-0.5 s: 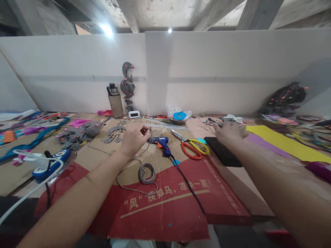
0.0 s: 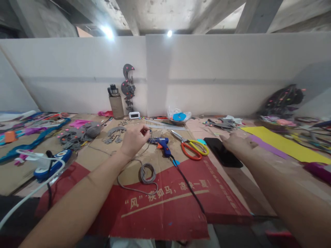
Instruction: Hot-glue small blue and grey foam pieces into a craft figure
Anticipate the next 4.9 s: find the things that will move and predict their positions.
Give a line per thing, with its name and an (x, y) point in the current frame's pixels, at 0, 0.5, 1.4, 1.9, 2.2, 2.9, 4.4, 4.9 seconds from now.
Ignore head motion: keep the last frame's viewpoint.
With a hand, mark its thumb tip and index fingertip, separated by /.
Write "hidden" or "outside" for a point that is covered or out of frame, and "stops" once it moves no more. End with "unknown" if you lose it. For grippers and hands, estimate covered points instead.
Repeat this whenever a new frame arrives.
small blue foam piece: hidden hidden hidden hidden hidden (151, 129) (153, 130) (157, 133)
left hand: (148, 132)/(149, 131) (148, 131)/(149, 131) (147, 131)/(148, 130) (147, 130)/(148, 130) (147, 130)/(149, 130) (149, 130)/(151, 130) (151, 131)/(152, 131) (155, 135)/(157, 134)
right hand: (223, 134)/(231, 136) (216, 132)/(223, 132) (226, 136)/(236, 138) (197, 131)/(201, 124) (219, 133)/(231, 134) (185, 129)/(186, 123) (160, 132)/(159, 133) (161, 130)/(160, 132)

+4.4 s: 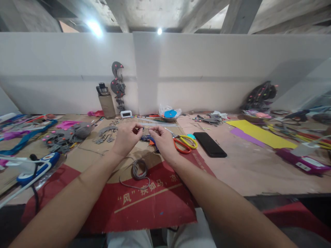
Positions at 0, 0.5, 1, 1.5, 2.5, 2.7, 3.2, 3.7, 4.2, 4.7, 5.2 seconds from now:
blue hot glue gun: (151, 140) (151, 140) (151, 140) (151, 140) (157, 130) (162, 121) (158, 123) stops
small blue foam piece: (143, 128) (147, 131) (144, 129) (139, 123) (136, 120) stops
left hand: (141, 129)/(143, 129) (146, 133)/(148, 132) (142, 128)/(143, 128) (138, 124)/(138, 122) (135, 120)/(134, 118) (134, 119)/(132, 118) (134, 120)/(133, 120) stops
right hand: (150, 130)/(149, 131) (151, 128)/(150, 130) (148, 130)/(147, 133) (137, 147)/(132, 145) (157, 138)/(158, 134) (159, 132)/(160, 124) (154, 132)/(155, 121) (154, 134)/(153, 123) (154, 133)/(154, 122) (153, 134)/(153, 124) (153, 134)/(153, 125)

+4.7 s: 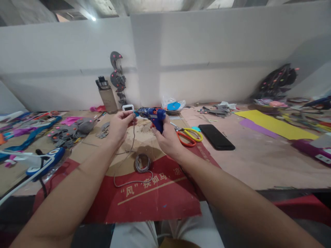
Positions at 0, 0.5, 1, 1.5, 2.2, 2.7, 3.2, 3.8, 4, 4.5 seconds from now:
blue hot glue gun: (157, 116) (156, 116) (156, 118) (156, 118) (156, 118) (156, 119) (156, 119) (156, 119) (156, 119) (152, 124)

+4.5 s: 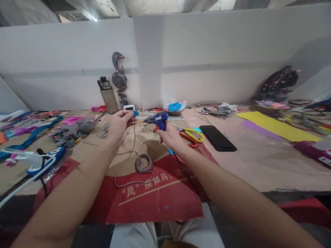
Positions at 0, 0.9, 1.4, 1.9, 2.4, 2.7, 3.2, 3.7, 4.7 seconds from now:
blue hot glue gun: (154, 124) (147, 133) stops
small blue foam piece: (136, 114) (143, 118) (145, 121) (144, 120) (144, 121) (145, 121) (146, 122) stops
left hand: (135, 112)/(133, 113) (141, 118)/(141, 116) (143, 119)/(144, 120) (142, 118)/(142, 119) (144, 118)/(142, 119) (144, 118)/(143, 119) (146, 119)/(144, 120) (146, 120)/(146, 121) (147, 121)/(147, 121)

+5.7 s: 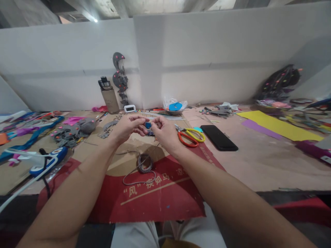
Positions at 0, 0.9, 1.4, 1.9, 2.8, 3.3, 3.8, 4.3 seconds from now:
blue hot glue gun: (150, 133) (150, 133) (150, 133) (157, 132) (155, 114) stops
small blue foam piece: (148, 125) (133, 115) (125, 110) (133, 111) stops
left hand: (147, 121)/(150, 122) (133, 116)/(133, 116) (123, 108)/(121, 109) (132, 110)/(129, 110) (132, 113)/(129, 116) stops
right hand: (152, 123)/(152, 125) (146, 128)/(143, 129) (150, 124)/(147, 127) (158, 136)/(162, 135) (150, 124)/(150, 115) stops

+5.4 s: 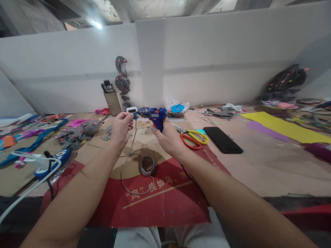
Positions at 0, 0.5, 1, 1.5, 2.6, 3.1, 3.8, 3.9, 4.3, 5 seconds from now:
blue hot glue gun: (157, 116) (158, 115) (162, 127) hidden hidden hidden hidden hidden hidden hidden
small blue foam piece: (136, 116) (134, 115) (142, 116) (149, 122) (153, 126) stops
left hand: (135, 115)/(131, 117) (134, 114)/(130, 116) (140, 117)/(140, 117) (146, 122)/(148, 122) (153, 126)/(154, 124) (151, 122)/(150, 124) (156, 125)/(157, 125) (156, 127)/(157, 127) (153, 123)/(153, 125) (154, 125)/(154, 125)
right hand: (153, 126)/(152, 117) (153, 125)/(153, 116) (161, 131)/(166, 131) (150, 124)/(156, 121) (155, 123)/(155, 124) (155, 123)/(155, 124) (157, 124)/(157, 126) stops

